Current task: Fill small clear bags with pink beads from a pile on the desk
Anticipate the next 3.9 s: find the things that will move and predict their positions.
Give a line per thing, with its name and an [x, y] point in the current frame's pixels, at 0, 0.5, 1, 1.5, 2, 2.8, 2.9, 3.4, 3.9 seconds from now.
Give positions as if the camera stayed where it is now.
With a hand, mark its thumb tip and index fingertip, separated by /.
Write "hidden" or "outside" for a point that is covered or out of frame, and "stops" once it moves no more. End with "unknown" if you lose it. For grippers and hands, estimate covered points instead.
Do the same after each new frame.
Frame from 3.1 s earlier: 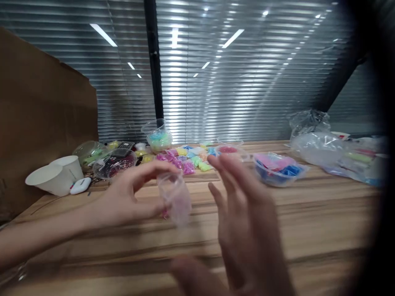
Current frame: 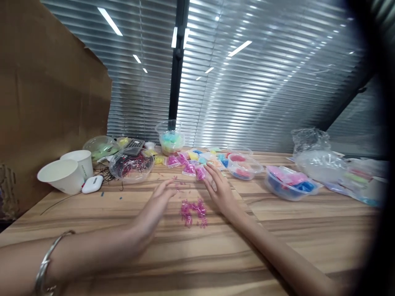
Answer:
small clear plastic bag: hidden hidden hidden [215, 193] [219, 194] [213, 200] [213, 202] [217, 196] [214, 193]
left hand: [174, 189]/[176, 181] [171, 182]/[166, 168] [175, 185]/[170, 171] [180, 190]/[175, 174] [192, 194]/[191, 182] [198, 233]/[205, 200] [200, 226]/[207, 201] [193, 196]/[197, 189] [193, 185]/[198, 180]
right hand: [208, 180]/[204, 166] [218, 177]/[222, 165] [215, 179]/[223, 166] [209, 192]/[214, 178] [215, 190]/[218, 183] [210, 192]/[206, 188] [210, 192]/[206, 188] [212, 187]/[213, 183] [210, 187]/[212, 182]

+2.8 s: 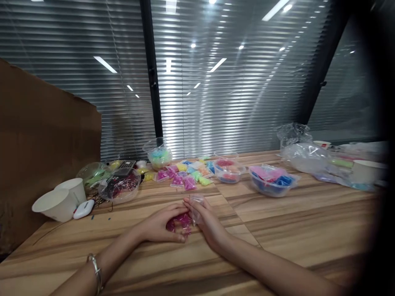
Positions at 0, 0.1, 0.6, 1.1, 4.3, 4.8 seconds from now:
small clear plastic bag: [196, 209] [195, 210] [201, 204] [199, 202] [148, 213] [151, 213]
left hand: [183, 245]/[191, 209] [185, 237]/[193, 211] [178, 207]/[184, 200] [181, 197]/[187, 191] [163, 216]/[158, 212] [165, 217]/[162, 212]
right hand: [191, 201]/[190, 198] [190, 201]/[189, 198] [194, 195]/[198, 192] [193, 197]/[198, 192] unknown

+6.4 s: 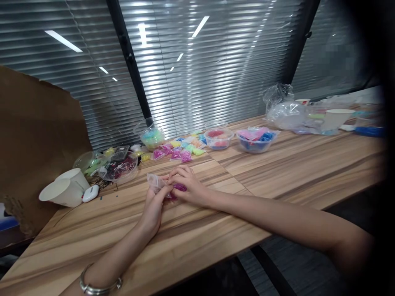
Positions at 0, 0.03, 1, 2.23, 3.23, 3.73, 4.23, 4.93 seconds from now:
left hand: [173, 185]/[170, 178] [173, 185]/[170, 178] [168, 189]/[155, 175] [161, 177]/[159, 177] [160, 178]/[157, 175] [165, 180]/[161, 175] stops
right hand: [171, 189]/[167, 187] [171, 189]/[167, 187] [173, 179]/[171, 178] [176, 180]/[171, 175] [173, 195]/[169, 194] [172, 195]/[170, 196] stops

